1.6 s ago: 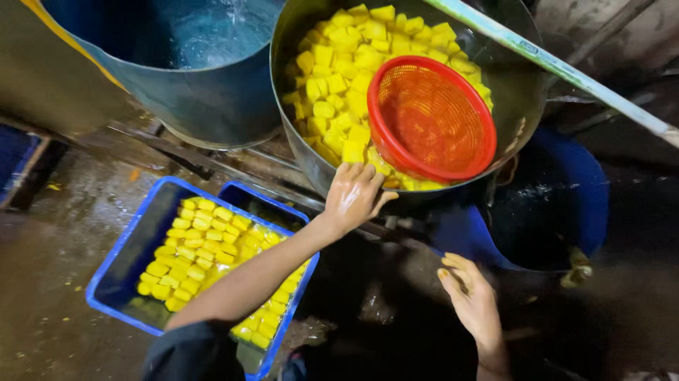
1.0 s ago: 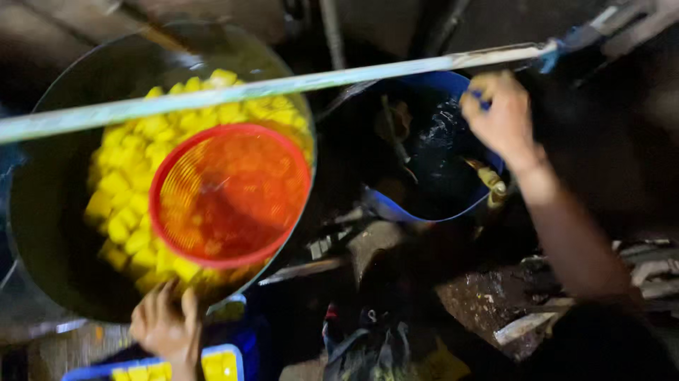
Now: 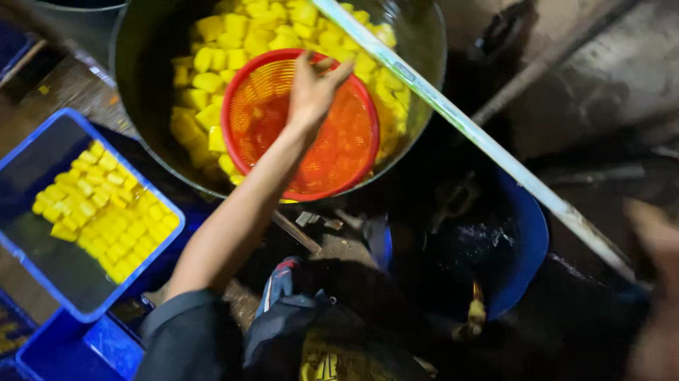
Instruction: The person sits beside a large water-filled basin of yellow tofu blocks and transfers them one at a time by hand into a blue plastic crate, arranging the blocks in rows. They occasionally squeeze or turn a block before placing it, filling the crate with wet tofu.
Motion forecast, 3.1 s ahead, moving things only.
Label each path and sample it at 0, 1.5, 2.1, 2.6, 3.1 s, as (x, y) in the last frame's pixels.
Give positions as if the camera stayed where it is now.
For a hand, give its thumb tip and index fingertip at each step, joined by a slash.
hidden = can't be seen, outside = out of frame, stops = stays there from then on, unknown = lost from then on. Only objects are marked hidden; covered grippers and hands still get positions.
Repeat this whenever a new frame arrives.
long white plastic pipe: (435, 101) (466, 321) (448, 326) outside (508, 355)
left hand: (351, 59)/(321, 47) outside (472, 355)/(466, 333) (472, 369)/outside (439, 306)/(441, 293)
right hand: (593, 217)/(633, 187) outside outside outside outside

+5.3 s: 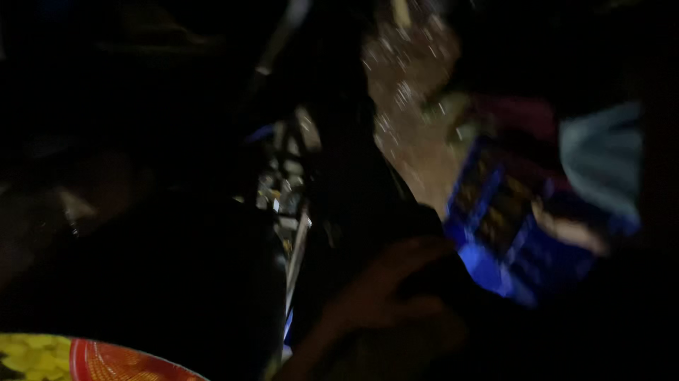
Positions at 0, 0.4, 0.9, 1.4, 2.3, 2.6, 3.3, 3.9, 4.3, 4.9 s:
red plastic colander: (127, 363) (127, 363) (127, 363) (158, 317) (219, 63) (212, 70) (248, 96) stops
handful of yellow tofu blocks: hidden hidden hidden hidden hidden hidden hidden hidden (140, 325) (105, 361)
left hand: (440, 304)/(452, 247) (464, 371)/(425, 223) (276, 356)/(193, 340) (264, 322)/(245, 338) outside unknown
right hand: (623, 18)/outside (472, 57)/(499, 2) outside (84, 313)/(70, 313) (220, 28)/outside (223, 74)/(229, 41) (211, 196)/(182, 181) (185, 306)/(158, 322) (81, 352)/(70, 337) (102, 369)/(86, 372)

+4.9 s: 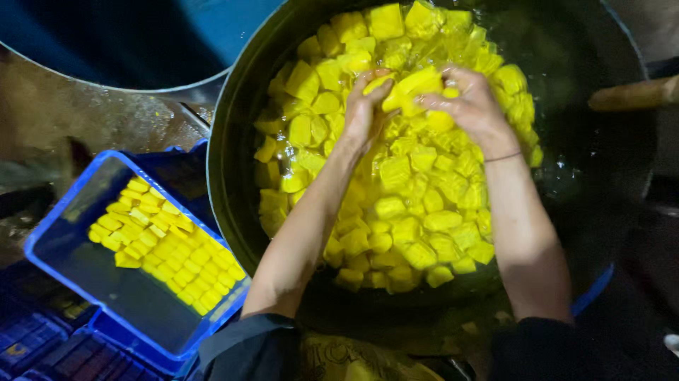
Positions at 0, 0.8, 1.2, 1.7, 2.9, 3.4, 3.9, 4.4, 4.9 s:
handful of yellow tofu blocks: (408, 91) (199, 111) (212, 214) (214, 274) hidden hidden hidden hidden hidden
handful of yellow tofu blocks: hidden hidden hidden hidden hidden hidden hidden (348, 105) (177, 195)
left hand: (388, 84)/(388, 69) (148, 101)/(163, 80) (192, 218)/(190, 186) (179, 269)/(217, 240) (358, 188)/(359, 177) (396, 132)/(394, 123) (350, 82)/(366, 58) (318, 89)/(330, 72) (139, 200)/(145, 169)
right hand: (416, 102)/(420, 78) (280, 110)/(269, 99) (224, 283)/(215, 244) (176, 307)/(193, 277) (400, 209)/(399, 187) (336, 96)/(343, 64) (370, 95)/(371, 76) (348, 98)/(341, 77) (284, 191)/(276, 169)

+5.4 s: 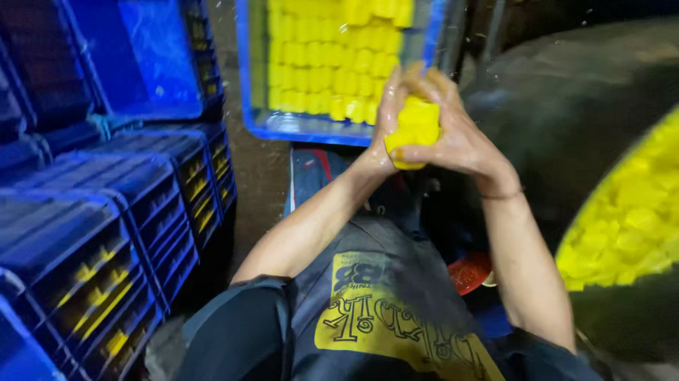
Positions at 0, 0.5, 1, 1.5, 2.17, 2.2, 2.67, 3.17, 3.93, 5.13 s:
handful of yellow tofu blocks: (414, 129) (301, 94) (294, 101) stops
handful of yellow tofu blocks: hidden hidden hidden hidden outside outside outside outside outside (367, 89)
left hand: (390, 77)/(421, 69) (278, 46)/(289, 43) (386, 61)/(371, 28) (560, 164)/(564, 158) (621, 115)/(633, 91) (630, 116)/(640, 91) outside outside outside (373, 53)/(373, 55)
right hand: (392, 151)/(406, 78) (254, 87)/(277, 72) (524, 199)/(511, 171) (508, 205)/(528, 185) outside outside outside outside (601, 187)/(617, 164) (346, 55)/(374, 46)

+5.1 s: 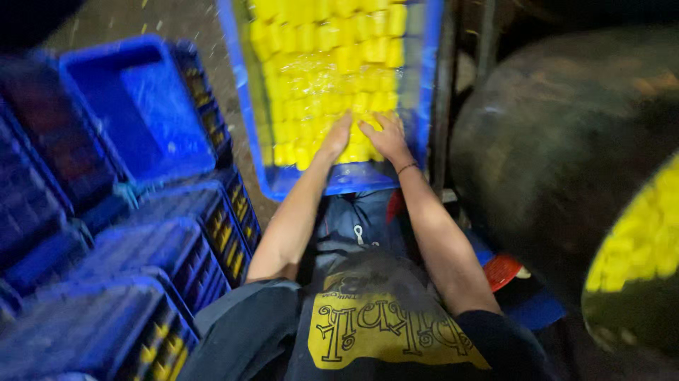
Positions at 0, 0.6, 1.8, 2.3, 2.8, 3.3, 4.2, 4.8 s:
handful of yellow tofu blocks: (362, 132) hidden (366, 152) stops
handful of yellow tofu blocks: hidden hidden outside outside outside (445, 156) (318, 141) (306, 134)
left hand: (360, 96)/(362, 91) (565, 204)/(566, 203) (677, 130)/outside outside outside (428, 110)/(455, 102) (328, 120)/(312, 107) (505, 186)/(504, 185)
right hand: (336, 110)/(360, 92) (591, 225)/(607, 207) outside outside outside (431, 180)/(464, 104) (412, 176)/(415, 132) (527, 229)/(530, 214)

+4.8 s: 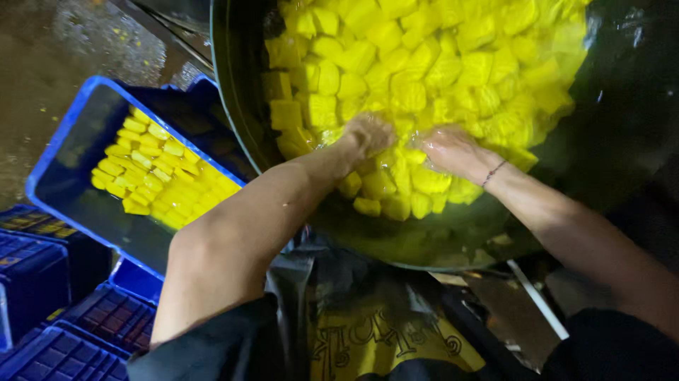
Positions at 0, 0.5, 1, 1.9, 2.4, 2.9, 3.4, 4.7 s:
handful of yellow tofu blocks: hidden hidden (404, 4) (293, 110) (233, 168) (205, 201) hidden hidden
left hand: (377, 144)/(380, 142) (361, 73)/(361, 65) outside unknown
right hand: (427, 162)/(419, 148) (389, 18)/(384, 1) (420, 7)/outside outside (224, 206)/(195, 159) (176, 205)/(190, 174) (206, 223)/(200, 199) outside

